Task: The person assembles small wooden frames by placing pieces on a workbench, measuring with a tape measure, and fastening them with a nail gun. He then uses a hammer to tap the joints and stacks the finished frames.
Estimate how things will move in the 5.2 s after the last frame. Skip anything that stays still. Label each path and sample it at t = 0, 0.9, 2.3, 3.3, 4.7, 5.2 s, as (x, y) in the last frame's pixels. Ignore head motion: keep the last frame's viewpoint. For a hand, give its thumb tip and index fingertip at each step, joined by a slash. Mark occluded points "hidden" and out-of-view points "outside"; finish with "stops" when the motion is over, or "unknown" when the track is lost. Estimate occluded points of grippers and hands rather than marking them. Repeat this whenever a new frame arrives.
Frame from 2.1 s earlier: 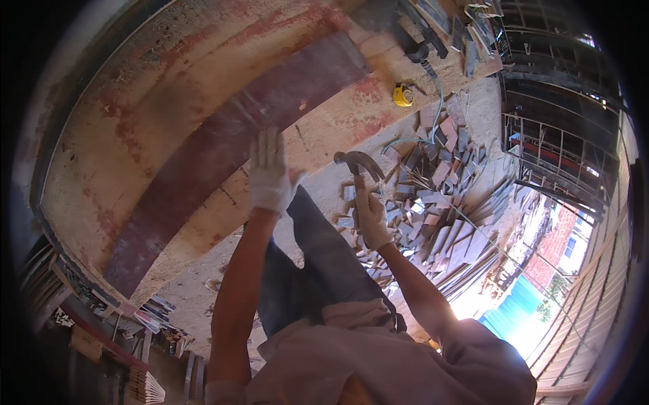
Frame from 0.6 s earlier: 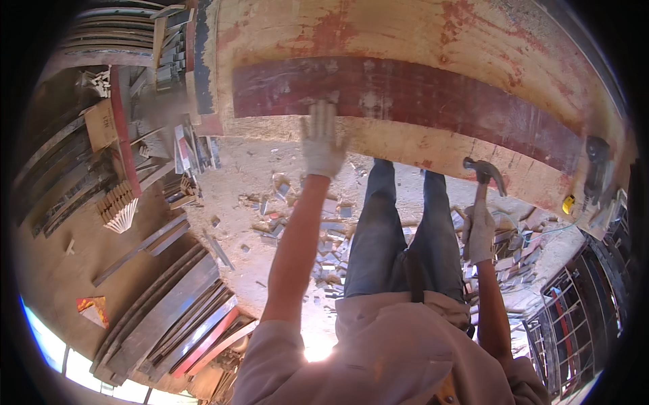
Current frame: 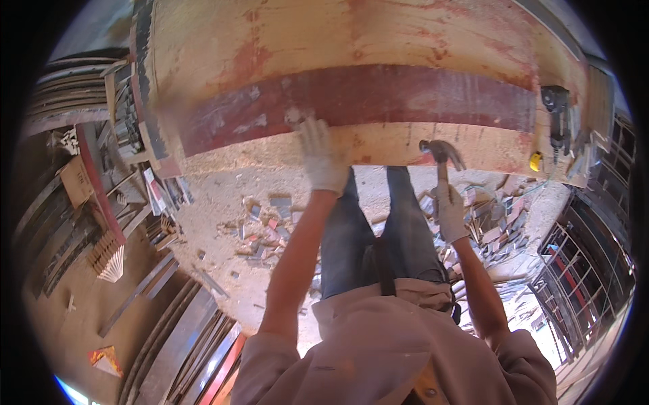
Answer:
claw hammer with wooden handle: (442, 169) (381, 144) (528, 37) stops
long dark red wooden panel: (360, 95) (355, 95) (385, 125) (377, 136) stops
black nail gun: (557, 116) (557, 116) (557, 116) (553, 111) (551, 128) (563, 139)
light blue air hose: (539, 183) (539, 183) (539, 183) hidden (454, 272) (376, 265)
left hand: (346, 146)/(323, 119) (291, 145)/(269, 126) (305, 127)/(312, 130) (498, 153)/(490, 136) (407, 271)/(414, 271) (262, 299)/(274, 289)
right hand: (441, 182)/(433, 195) (385, 173)/(392, 180) (499, 140)/(499, 147) (535, 115)/(536, 109) (542, 132)/(544, 130) (495, 81)/(494, 82)

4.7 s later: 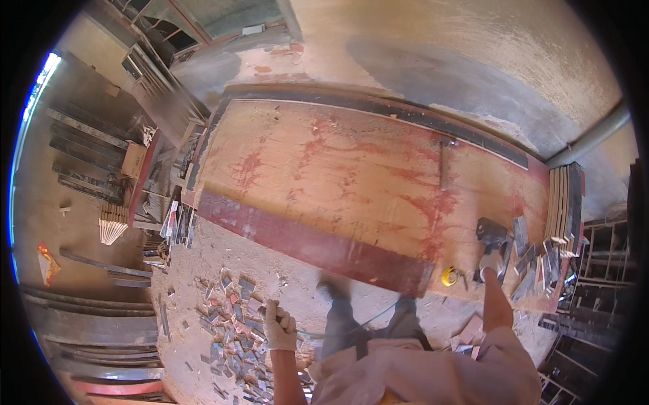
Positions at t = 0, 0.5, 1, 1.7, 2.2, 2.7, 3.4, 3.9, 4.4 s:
light blue air hose: (316, 335) (248, 280) (248, 249) (240, 231) hidden hidden (205, 279) (215, 224) (267, 198)
small dark air blower nozzle: hidden hidden hidden hidden hidden hidden (193, 249) (213, 188) (292, 140)
left hand: (270, 301)/(275, 304) (186, 256)/(195, 260) (214, 253)/(210, 251) (223, 221)/(221, 224) (235, 210)/(238, 202) (217, 222)/(218, 215) (198, 255)/(199, 253) (226, 173)/(225, 182) (223, 189)/(228, 191)
right hand: (485, 255)/(491, 253) (396, 195)/(401, 198) (295, 41)/(297, 36) (247, 102)/(252, 96) (203, 187)/(210, 185) (191, 215)/(198, 213) (185, 250)/(191, 251) (210, 183)/(220, 190) (294, 140)/(290, 140)

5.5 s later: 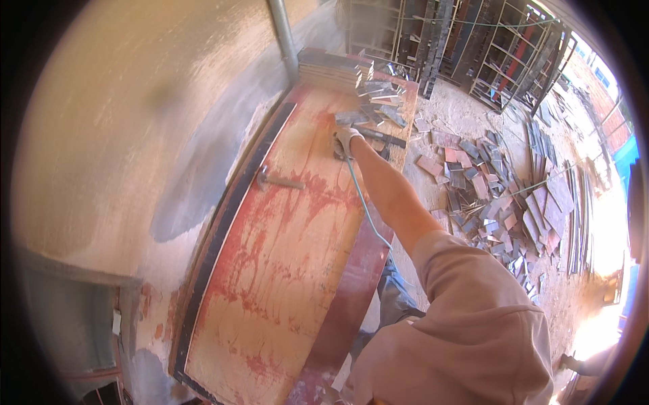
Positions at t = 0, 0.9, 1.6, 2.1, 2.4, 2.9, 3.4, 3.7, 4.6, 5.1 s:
light blue air hose: (365, 208) (391, 127) (367, 133) (401, 202) (421, 195) (372, 219) (297, 312) (283, 359) (327, 244) (380, 168)
small dark air blower nozzle: (337, 134) (372, 93) (312, 100) (364, 136) (395, 160) (327, 226) (222, 325) (220, 390) (278, 171) (358, 106)
left hand: (320, 362)/(316, 370) (334, 315)/(324, 326) (369, 351)/(364, 366) (353, 328)/(346, 343) (367, 335)/(365, 347) (354, 333)/(351, 346) (364, 376)/(367, 382) (405, 379)/(412, 379) (341, 376)/(352, 372) (355, 328)/(346, 326)
right hand: (330, 136)/(332, 141) (370, 97)/(373, 101) (319, 97)/(314, 100) (361, 175)/(365, 175) (397, 160)/(397, 163) (330, 211)/(327, 217) (222, 321)/(225, 323) (219, 387)/(224, 389) (279, 180)/(286, 176) (365, 110)/(372, 107)

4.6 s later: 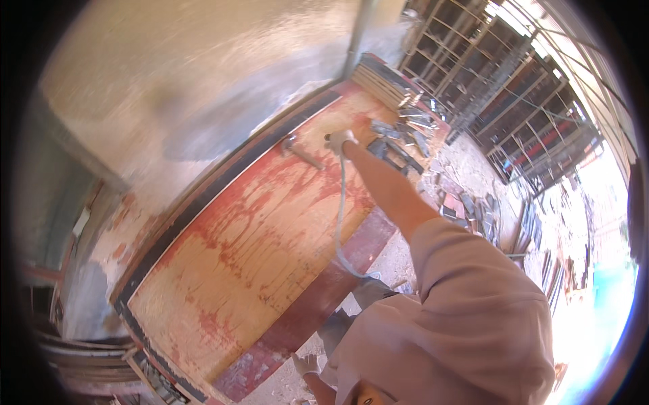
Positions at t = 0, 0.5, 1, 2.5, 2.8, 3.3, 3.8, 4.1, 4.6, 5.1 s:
light blue air hose: (340, 223) (413, 179) (437, 217) (367, 311) (362, 259) (385, 237) (348, 293) (332, 315) hidden hidden
small dark air blower nozzle: (328, 137) (419, 118) (406, 228) (386, 287) (315, 212) (287, 283) (274, 316) (259, 321) (216, 294) (126, 189)
left hand: (292, 355)/(302, 355) (328, 313)/(321, 307) (339, 256)/(334, 254) (327, 375)/(323, 377) (300, 360)/(296, 362) (282, 333)/(260, 329) (247, 319)/(258, 310) (244, 316)/(252, 310) (240, 315)/(250, 309) (247, 328)/(255, 326)
right hand: (324, 145)/(331, 145) (423, 124)/(429, 125) (410, 202)/(408, 206) (366, 258)/(368, 255) (331, 156)/(320, 167) (335, 185)/(342, 190) (275, 316)/(280, 312) (250, 313)/(252, 307) (204, 287)/(210, 293) (124, 175)/(125, 178)

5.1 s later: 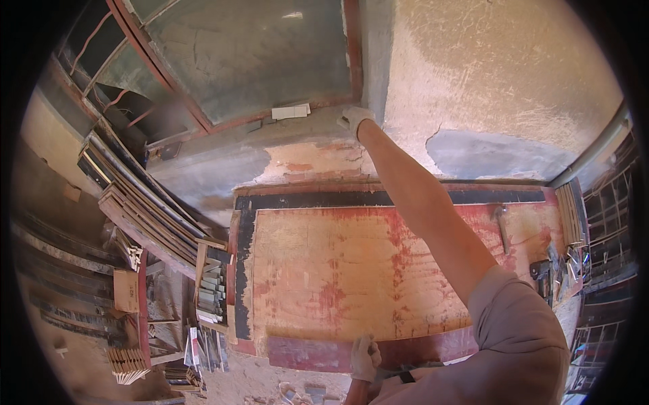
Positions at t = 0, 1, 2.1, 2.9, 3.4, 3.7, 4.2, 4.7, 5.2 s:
black nail gun: (544, 276) (544, 276) (544, 276) (540, 278) (593, 287) (603, 296) (588, 302) (593, 297) (567, 301)
light blue air hose: hidden (395, 367) (372, 336) (491, 357) (510, 344) (519, 336) (525, 339) (527, 337) hidden
left hand: (369, 332)/(377, 335) (361, 341)/(359, 346) (378, 328)/(378, 327) (500, 353)/(495, 361) (539, 342)/(532, 346) (550, 339)/(544, 337) (555, 342)/(549, 343) (555, 342)/(549, 341) (544, 347)/(537, 350)
right hand: (351, 108)/(349, 111) (358, 148)/(358, 143) (424, 326)/(424, 324) (522, 284)/(532, 275) (582, 287)/(579, 295) (596, 293)/(592, 301) (572, 313)/(573, 313) (583, 302)/(583, 304) (565, 309)/(562, 308)

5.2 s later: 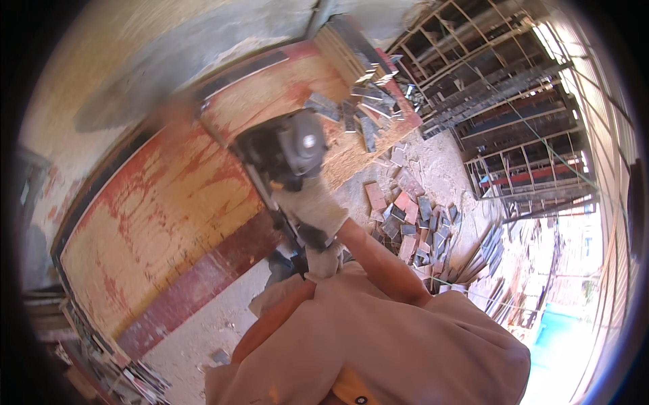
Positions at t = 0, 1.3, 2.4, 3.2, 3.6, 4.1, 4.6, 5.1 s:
claw hammer with wooden handle: (211, 127) (233, 115) (406, 120) (397, 120) (397, 120) (397, 120) hidden hidden
long dark red wooden panel: (203, 283) (203, 283) (203, 283) (203, 283) (203, 283) (203, 283) (203, 283) (204, 304)
black nail gun: (286, 172) (319, 147) (312, 157) stops
yellow tape measure: (299, 196) (299, 196) (299, 196) (381, 125) (403, 78) (405, 74) (405, 74) hidden
left hand: (340, 237)/(338, 243) (232, 111)/(232, 122) (290, 204)/(272, 212) (361, 157)/(338, 146) (323, 198)/(300, 199) (318, 205)/(295, 210) (293, 240)/(275, 251) (210, 318)/(220, 328)
right hand: (275, 189)/(279, 188) (315, 144)/(316, 141) (409, 113)/(408, 109) (379, 123)/(378, 122) (402, 79)/(408, 78) (382, 156)/(378, 163) (354, 173)/(356, 179) (289, 228)/(297, 235)

